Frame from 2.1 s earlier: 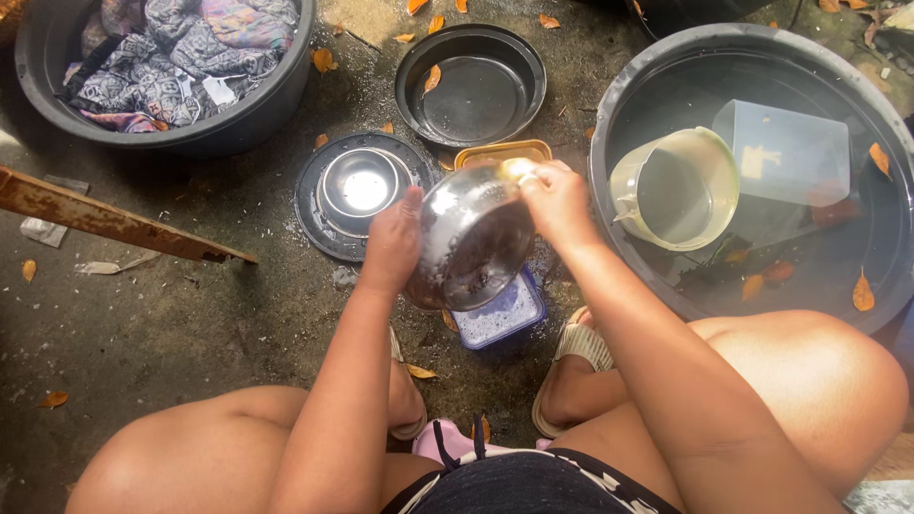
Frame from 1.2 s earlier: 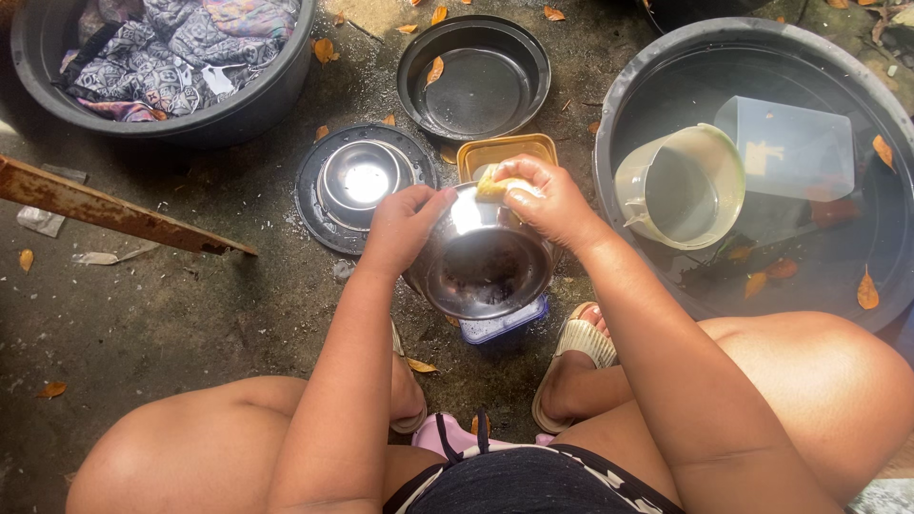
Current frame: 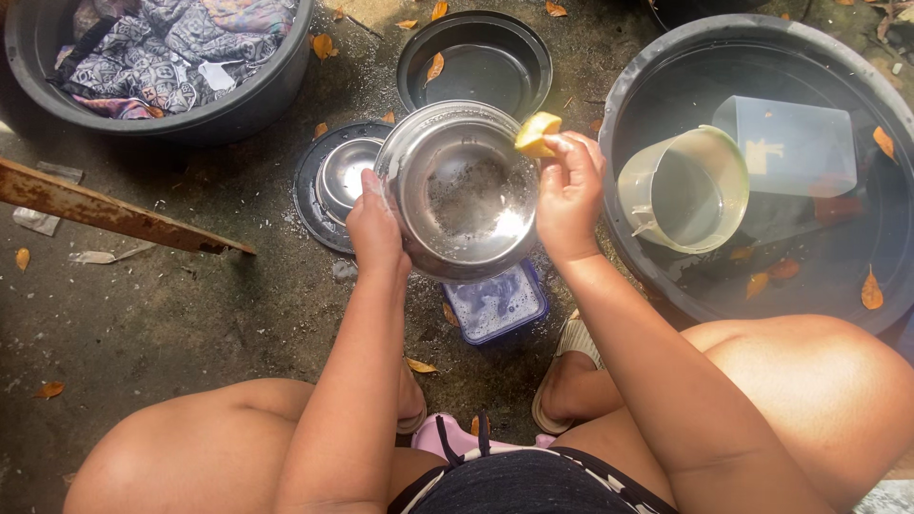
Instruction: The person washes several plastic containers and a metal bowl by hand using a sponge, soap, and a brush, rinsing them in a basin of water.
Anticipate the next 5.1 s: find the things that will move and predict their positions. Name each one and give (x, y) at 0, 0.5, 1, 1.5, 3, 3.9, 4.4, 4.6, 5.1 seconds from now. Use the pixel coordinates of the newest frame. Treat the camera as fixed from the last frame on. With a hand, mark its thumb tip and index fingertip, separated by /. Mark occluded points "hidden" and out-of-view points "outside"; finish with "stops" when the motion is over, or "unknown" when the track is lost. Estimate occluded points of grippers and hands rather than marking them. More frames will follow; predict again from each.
stainless steel bowl: (460, 190) (458, 194) (444, 196) (402, 174) (499, 234) (512, 235) (475, 195) (462, 183) (491, 209)
yellow sponge: (537, 134) (454, 235) (487, 210) (467, 219) (511, 179) (473, 183) (517, 215) (440, 247) (465, 213)
left hand: (361, 175)/(396, 177) (384, 170)/(415, 188) (362, 174)/(393, 176) (321, 184)/(354, 171) (470, 208)/(471, 175) (474, 235)/(469, 194) (434, 194)/(419, 153) (416, 194)/(402, 164) (432, 195)/(431, 178)
right hand: (550, 169)/(547, 146) (466, 249)/(461, 230) (493, 225)/(482, 220) (485, 232)/(470, 222) (537, 192)/(526, 180) (484, 204)/(480, 171) (520, 222)/(520, 208) (452, 259)/(455, 244) (470, 233)/(465, 222)

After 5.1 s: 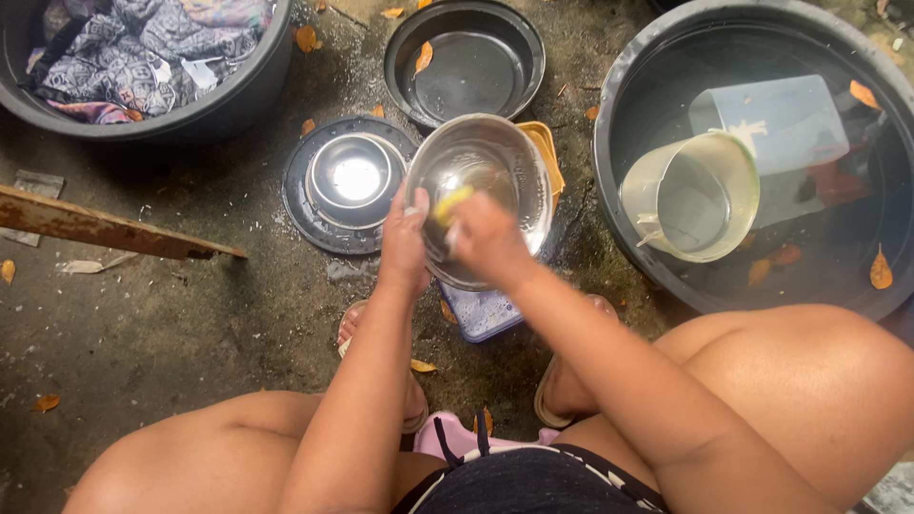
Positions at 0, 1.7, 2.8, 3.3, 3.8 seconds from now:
stainless steel bowl: (478, 200) (523, 188) (542, 181) (487, 200) (480, 238)
yellow sponge: (453, 206) (486, 288) stops
blue scrub brush: hidden (798, 487) (839, 420) (585, 82) (519, 133)
left hand: (416, 190)/(415, 171) (496, 148)/(488, 170) (505, 164)/(515, 171) (435, 142)/(449, 165) (432, 169)/(444, 189)
right hand: (458, 226)/(453, 215) outside/(901, 274) (849, 415)/(805, 398) (578, 156)/(610, 80) (546, 171)/(524, 119)

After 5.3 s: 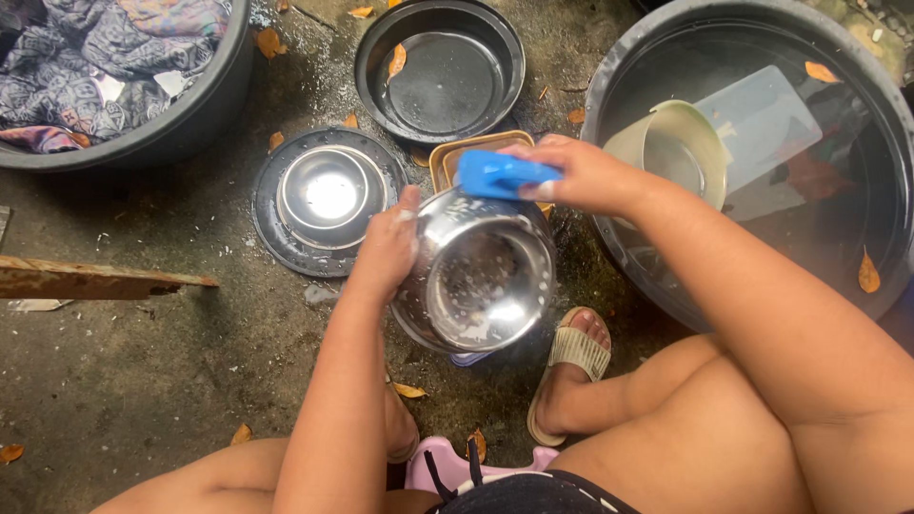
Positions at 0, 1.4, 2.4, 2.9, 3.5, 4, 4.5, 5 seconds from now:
stainless steel bowl: (471, 270) (451, 233) (500, 252) (481, 278) (477, 285) (481, 275) (469, 273) (456, 244)
blue scrub brush: (506, 176) (548, 166) (561, 151) (524, 193) (506, 203) (507, 204) (524, 189) (540, 179)
left hand: (408, 190)/(430, 225) (366, 189)/(393, 204) (422, 198)/(438, 209) (417, 197)/(418, 233) (430, 208)/(427, 221) (434, 201)/(435, 229) (416, 198)/(420, 225) (368, 185)/(395, 213)
right hand: (531, 204)/(514, 167) (549, 182)/(533, 141) (566, 137)/(543, 131) (535, 198)/(520, 170) (525, 221)/(500, 190) (529, 216)/(511, 181) (530, 214)/(514, 180) (536, 197)/(527, 166)

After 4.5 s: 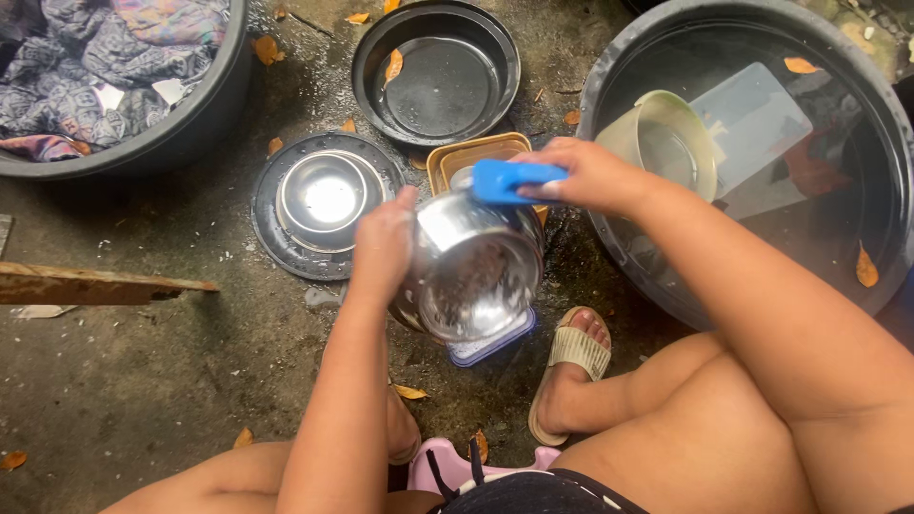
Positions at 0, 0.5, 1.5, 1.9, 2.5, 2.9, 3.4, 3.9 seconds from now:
stainless steel bowl: (466, 267) (452, 239) (464, 239) (476, 270) (478, 220) (480, 236) (493, 270) (483, 264)
blue scrub brush: (517, 181) (531, 171) (536, 166) (506, 174) (563, 149) (566, 160) (513, 174) (549, 169)
left hand: (410, 193)/(415, 220) (362, 181)/(390, 208) (386, 187)/(409, 206) (418, 196)/(430, 217) (388, 186)/(411, 196) (394, 181)/(420, 212) (439, 200)/(449, 219) (419, 192)/(444, 233)
right hand: (525, 206)/(509, 173) (531, 189)/(522, 159) (537, 181)/(529, 152) (522, 187)/(514, 158) (567, 123)/(543, 140) (561, 156)/(556, 155) (534, 181)/(529, 156) (546, 181)/(540, 157)

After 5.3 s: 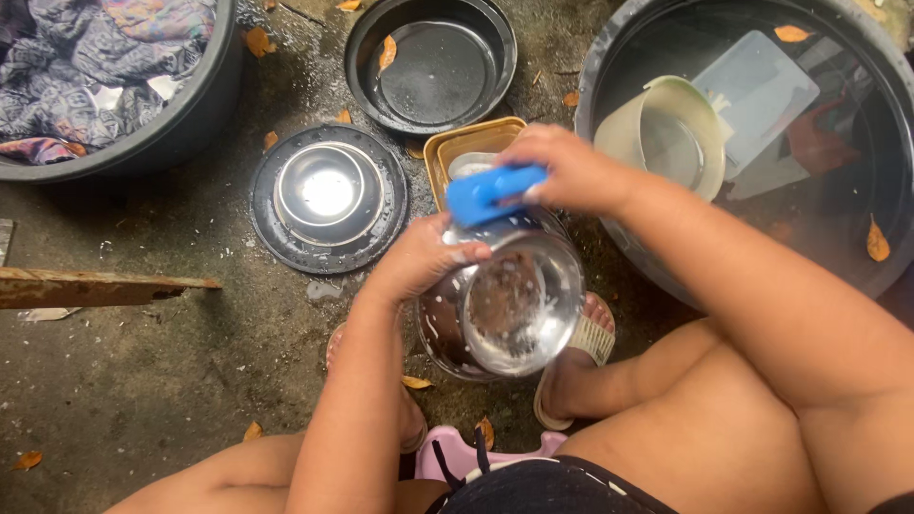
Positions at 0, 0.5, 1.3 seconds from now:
blue scrub brush: (494, 194) (482, 204) (483, 212)

